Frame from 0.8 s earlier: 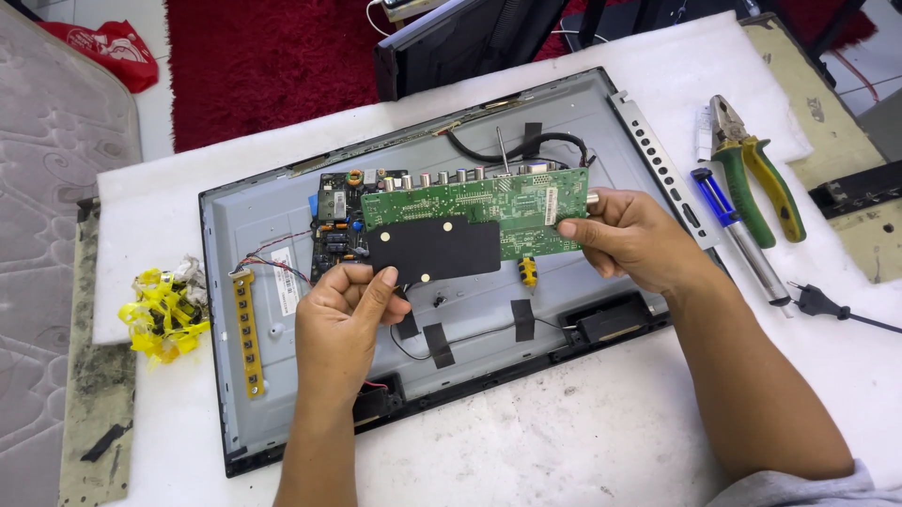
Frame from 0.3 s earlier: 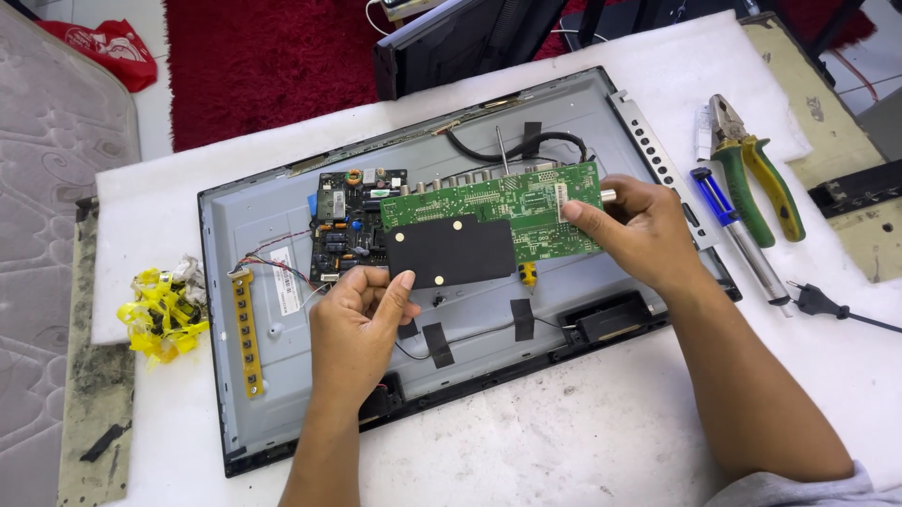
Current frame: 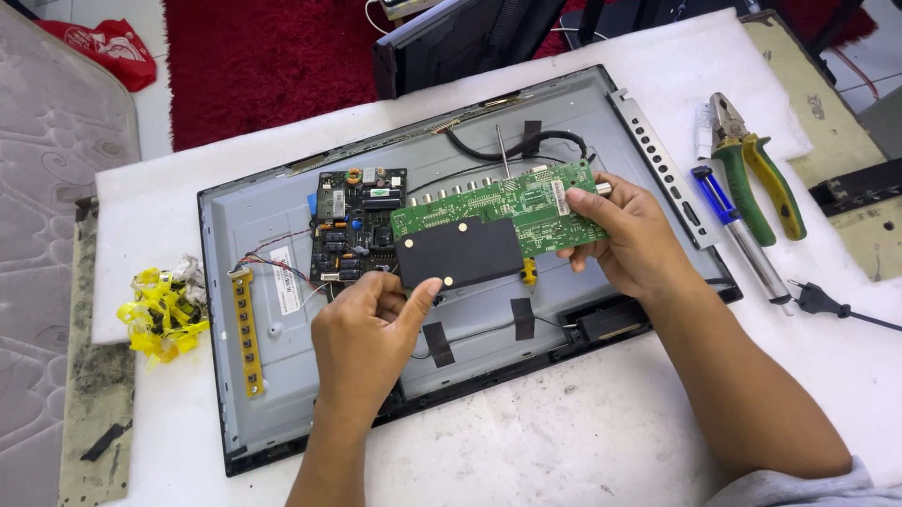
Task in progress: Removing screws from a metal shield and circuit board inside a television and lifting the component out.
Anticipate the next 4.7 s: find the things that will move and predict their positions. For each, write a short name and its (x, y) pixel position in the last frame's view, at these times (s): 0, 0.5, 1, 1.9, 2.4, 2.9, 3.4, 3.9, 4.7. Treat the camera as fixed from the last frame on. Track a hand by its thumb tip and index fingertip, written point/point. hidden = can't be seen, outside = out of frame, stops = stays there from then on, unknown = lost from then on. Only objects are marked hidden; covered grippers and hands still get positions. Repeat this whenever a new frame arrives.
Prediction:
green circuit board with black plate: (499, 227) (478, 229) (475, 229) (488, 233) (486, 233) (485, 226) (456, 222) (468, 258) (469, 244)
left hand: (433, 283)/(405, 294) (452, 287)/(444, 272) (434, 276)/(430, 259) (426, 269)/(427, 255) (420, 267)/(421, 252) (426, 271)/(421, 252) (396, 277)/(331, 224) (396, 285)/(303, 226) (379, 274)/(378, 231)
right hand: (571, 194)/(563, 193) (561, 193)/(539, 203) (560, 202)/(538, 214) (571, 218)/(548, 229) (569, 231)/(545, 223) (566, 237)/(546, 216) (546, 226)/(529, 189) (556, 251)/(559, 245) (847, 104)/(884, 59)

